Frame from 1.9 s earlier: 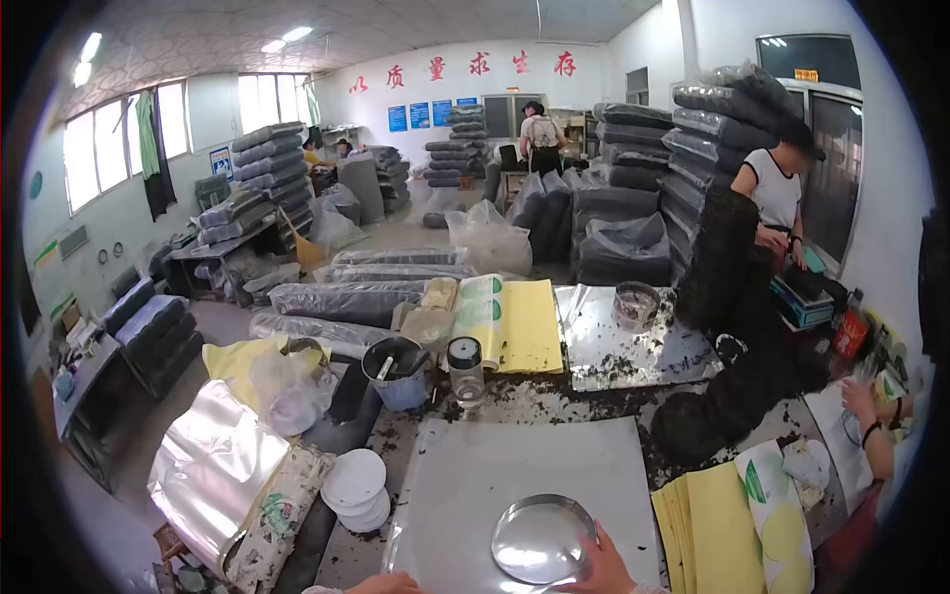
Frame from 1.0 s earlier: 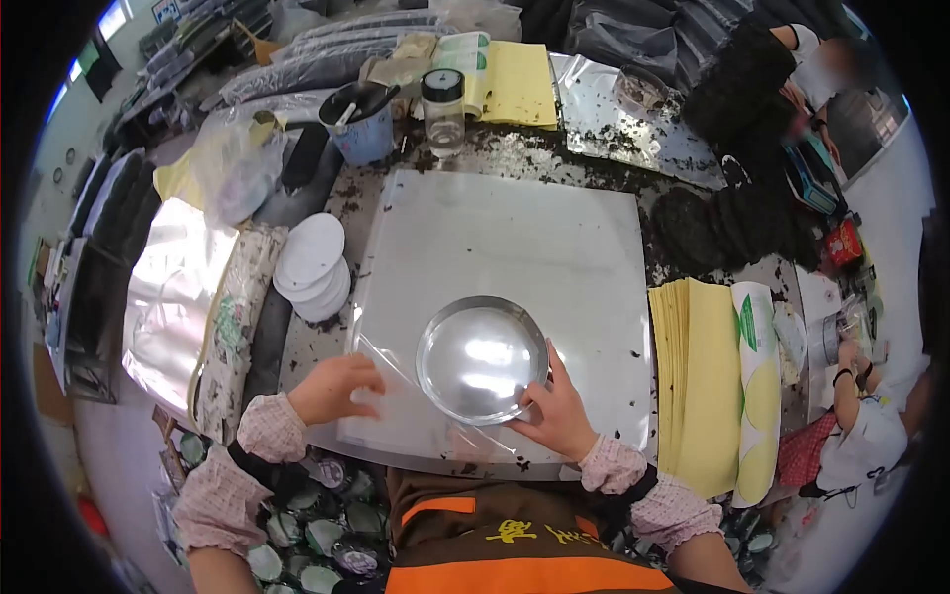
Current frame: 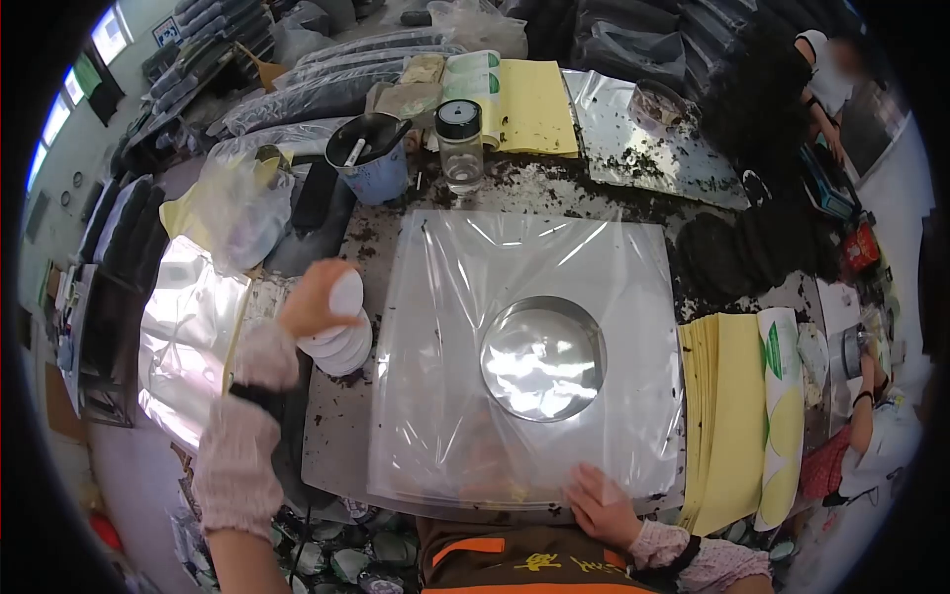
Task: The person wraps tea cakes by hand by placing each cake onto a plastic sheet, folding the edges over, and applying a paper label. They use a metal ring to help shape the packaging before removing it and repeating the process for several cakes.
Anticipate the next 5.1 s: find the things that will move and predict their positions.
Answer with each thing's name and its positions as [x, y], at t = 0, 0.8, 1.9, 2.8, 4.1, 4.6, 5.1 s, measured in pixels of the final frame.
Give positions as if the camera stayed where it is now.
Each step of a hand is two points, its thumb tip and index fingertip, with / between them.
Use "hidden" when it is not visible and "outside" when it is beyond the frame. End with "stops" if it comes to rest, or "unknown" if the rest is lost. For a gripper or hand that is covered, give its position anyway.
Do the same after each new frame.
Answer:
dark round tea cake: [714, 255] [714, 255] [677, 208] [553, 357] hidden hidden hidden
dark round tea cake: hidden hidden hidden [692, 222] [574, 338] [563, 348] [564, 360]
white paper disc: [332, 301] [326, 321] [327, 320] hidden hidden hidden hidden
left hand: [360, 318]/[355, 268] [348, 351]/[342, 343] [340, 352]/[339, 346] [533, 384]/[518, 292] [490, 323]/[485, 289] [542, 351]/[554, 315] [503, 456]/[510, 441]
right hand: [578, 508]/[568, 489] [713, 340]/[712, 336] [701, 221]/[729, 210] [579, 378]/[614, 293] [554, 448]/[552, 389] [516, 399]/[525, 336] [515, 398]/[516, 330]

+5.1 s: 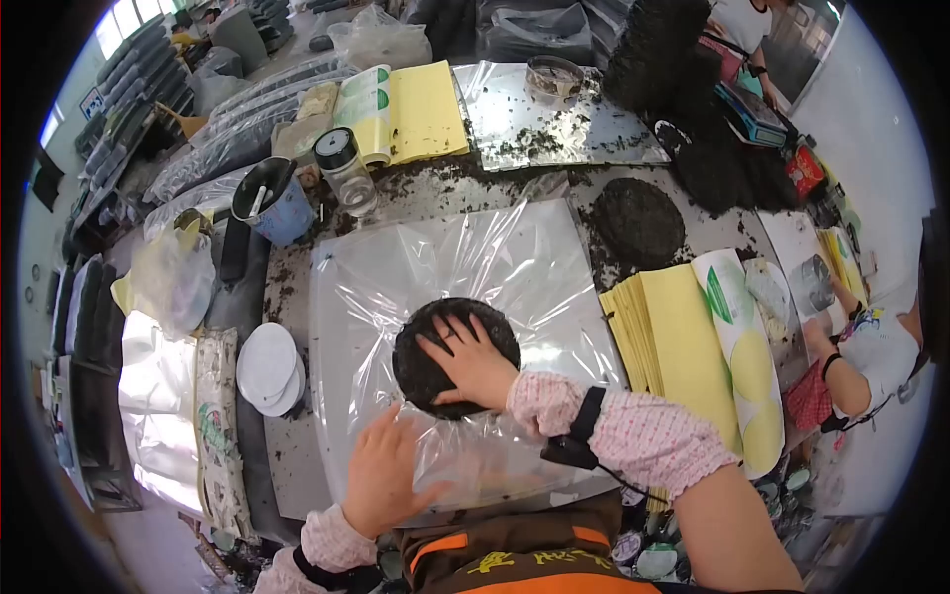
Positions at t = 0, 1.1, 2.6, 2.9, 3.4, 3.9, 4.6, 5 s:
metal ring mold: [458, 358] [458, 358] [458, 358] [458, 358] [458, 358] [456, 368] [447, 417] [494, 428]
clear plastic sheet: [460, 356] [458, 352] [441, 368] [448, 361] [461, 366] [457, 377] [464, 365] [471, 364]
dark round tea cake: [456, 358] [470, 332] [484, 348] [465, 356] [447, 337] [454, 359] [447, 370] [455, 371]
round green paper label: hidden hidden [698, 298] [461, 358] [447, 356] [454, 372] [456, 371] [466, 370]
left hand: [423, 458]/[425, 443] [471, 374]/[443, 319] [488, 386]/[464, 329] [487, 404]/[485, 359] [412, 358]/[398, 318] [496, 389]/[482, 338] [478, 392]/[480, 353] [407, 362]/[397, 343]
right hand: [438, 400]/[421, 336] [484, 385]/[458, 344] [685, 324]/[686, 318] [485, 414]/[494, 401] [426, 386]/[417, 334] [473, 297]/[468, 285] [450, 394]/[427, 383] [546, 386]/[534, 368]

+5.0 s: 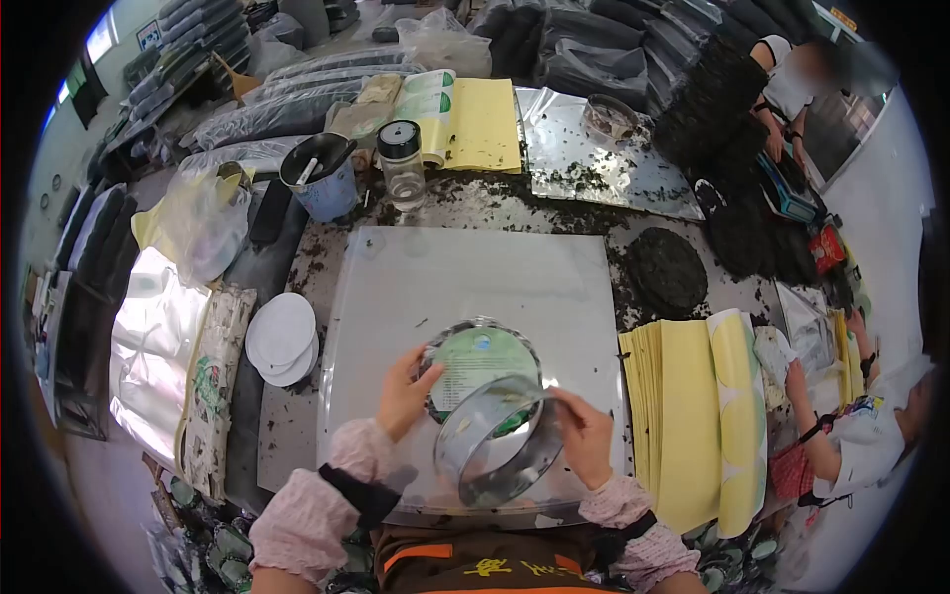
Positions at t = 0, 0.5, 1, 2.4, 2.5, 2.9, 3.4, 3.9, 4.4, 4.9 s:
metal ring mold: [500, 441] [490, 402] [453, 429] [480, 355] stops
clear plastic sheet: hidden [466, 369] [463, 376] [486, 363] stops
dark round tea cake: hidden hidden hidden [707, 234] [707, 234] [706, 229] [488, 347] [482, 348] [481, 351] [490, 348]
left hand: [429, 361]/[421, 341] [343, 495]/[334, 484] [351, 487]/[345, 468] [292, 356]/[287, 354] [292, 353]/[287, 355] [298, 345]/[298, 338] [437, 344]/[414, 303] [461, 386]/[466, 308] [470, 372]/[465, 320] [498, 368]/[502, 327]
right hand: [561, 408]/[554, 389] [535, 416]/[539, 392] [481, 486]/[497, 471] [679, 356]/[677, 353] [721, 277]/[721, 277] [730, 256]/[735, 259] [547, 352]/[552, 331] [495, 370]/[500, 306] [483, 390]/[492, 336] [694, 264]/[692, 249]

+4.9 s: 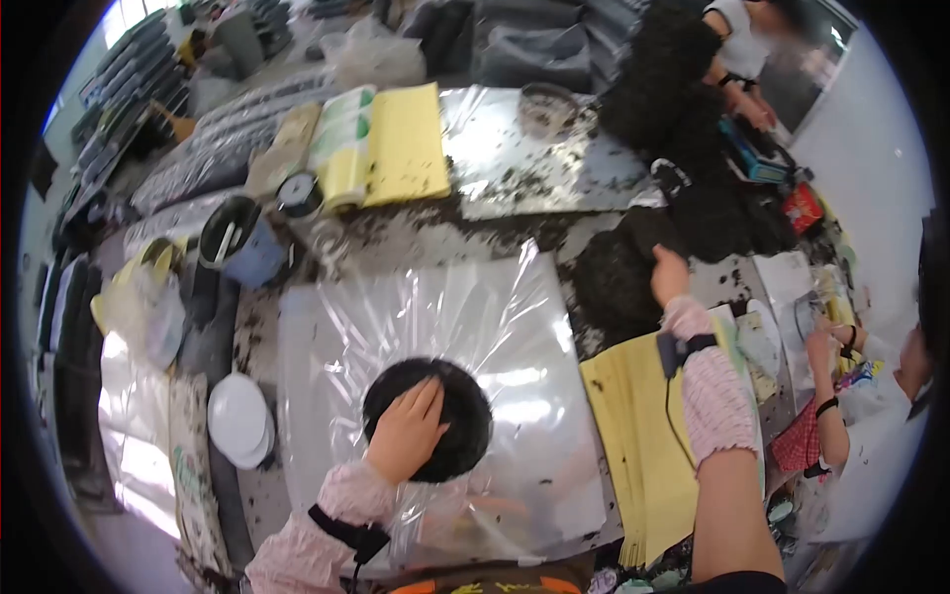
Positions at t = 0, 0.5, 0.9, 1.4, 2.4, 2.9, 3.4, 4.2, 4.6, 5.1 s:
clear plastic sheet: [442, 413] [442, 413] [442, 413] [442, 413] [425, 383] [420, 415] [427, 411] [418, 402] stops
dark round tea cake: [652, 238] [425, 424] [423, 423] [420, 435] [426, 427] [428, 414] [421, 415] [444, 428] [438, 426] [429, 423]
round green paper label: hidden hidden hidden hidden hidden hidden hidden [750, 500] [752, 493] [661, 445]
left hand: [445, 430]/[442, 388] [379, 410]/[375, 379] [440, 444]/[457, 398] [293, 414]/[287, 405] [396, 440]/[355, 388] [421, 434]/[406, 396] [454, 448]/[434, 385] [445, 450]/[433, 384] unknown
right hand: [659, 262]/[656, 245] [438, 498]/[430, 429] [409, 463]/[402, 405] [531, 419]/[553, 387] [429, 435]/[415, 402] [433, 410]/[422, 383] [440, 415]/[439, 403] [695, 485]/[715, 469] [733, 514]/[738, 506] [633, 455]/[659, 426]

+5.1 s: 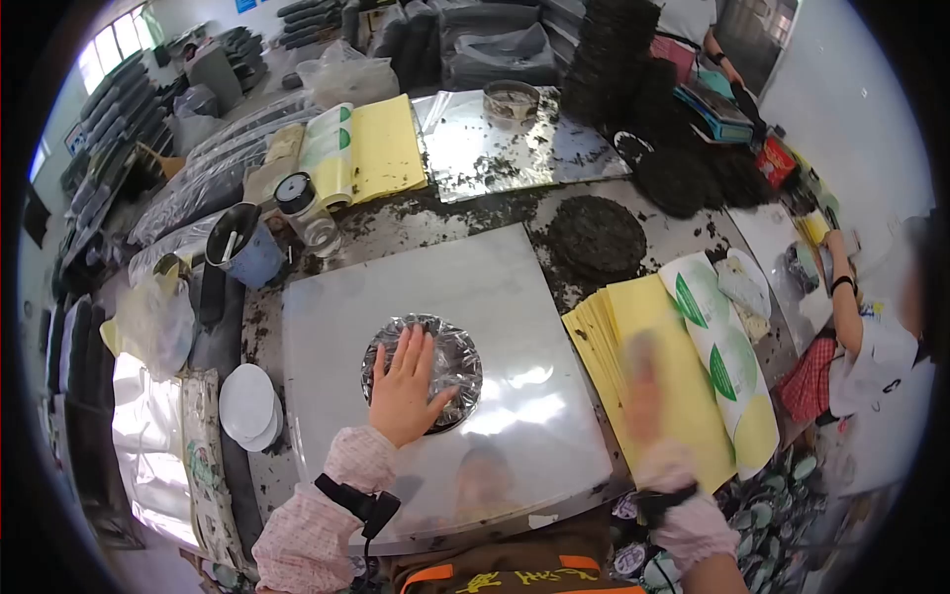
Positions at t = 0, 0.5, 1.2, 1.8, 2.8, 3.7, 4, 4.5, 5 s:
metal ring mold: [422, 376] [422, 376] [422, 376] [415, 412] [442, 425] [418, 378] stops
dark round tea cake: [597, 236] [597, 236] [597, 236] [597, 236] [597, 236] [597, 236] [597, 236] [593, 239] [418, 378]
round green paper label: [641, 364] [398, 365] [410, 361] [413, 370] hidden hidden hidden hidden hidden
white paper disc: [246, 402] [246, 402] [246, 402] [246, 402] [246, 402] [246, 402] [248, 400] [273, 384] hidden
left hand: [449, 394]/[426, 340] [453, 396]/[445, 354] [385, 348]/[397, 329] [451, 424]/[451, 418] [343, 526]/[336, 516] [347, 508]/[347, 501] [267, 415]/[262, 410] [282, 406]/[278, 397] [408, 413]/[373, 359]
right hand: [620, 386]/[641, 353] [403, 394]/[426, 337] [399, 400]/[391, 360] [428, 386]/[413, 379] [471, 483]/[484, 460] [446, 461]/[449, 428] [540, 541]/[525, 532] [620, 232]/[641, 227] [447, 373]/[469, 327]

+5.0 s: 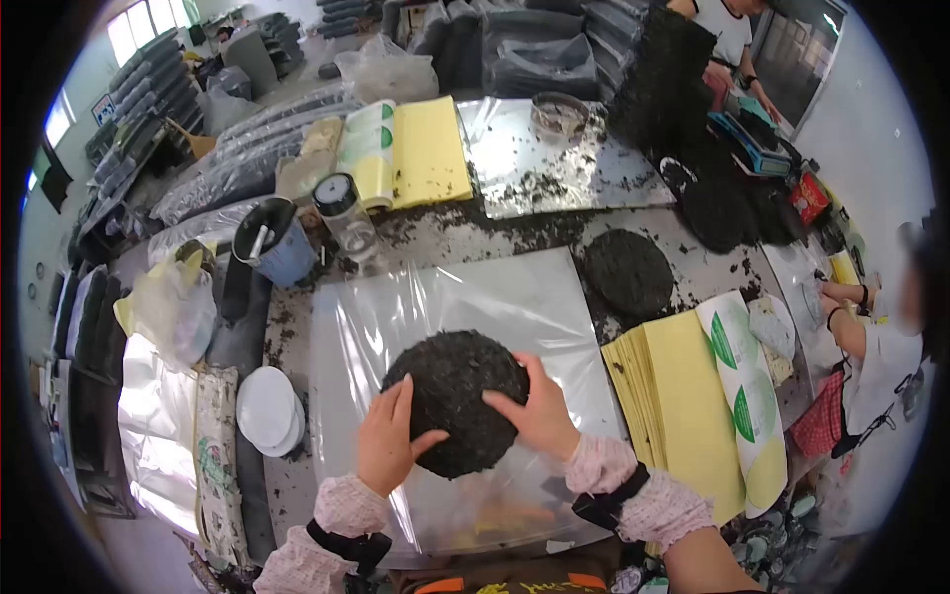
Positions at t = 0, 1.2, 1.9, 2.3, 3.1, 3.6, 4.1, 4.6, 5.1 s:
clear plastic sheet: [463, 404] [463, 404] [463, 404] [463, 404] [463, 404] [451, 373] [461, 391] [461, 406] [453, 406]
dark round tea cake: [628, 272] [628, 272] [443, 405] [453, 403] [453, 402] [450, 400] [458, 399] stops
left hand: [444, 439]/[414, 383] [467, 430]/[459, 373] [401, 396]/[397, 364] [450, 419]/[472, 374] [336, 412]/[328, 395] [452, 435]/[427, 396] [470, 408]/[442, 360] [474, 413]/[454, 363] [489, 428]/[473, 373]
right hand: [488, 402]/[514, 356] [610, 361]/[623, 327] [442, 456]/[433, 388] [432, 449]/[432, 385] [602, 383]/[607, 340] [452, 430]/[474, 361] [478, 358]/[479, 326] [476, 398]/[474, 393] [606, 394]/[610, 385]

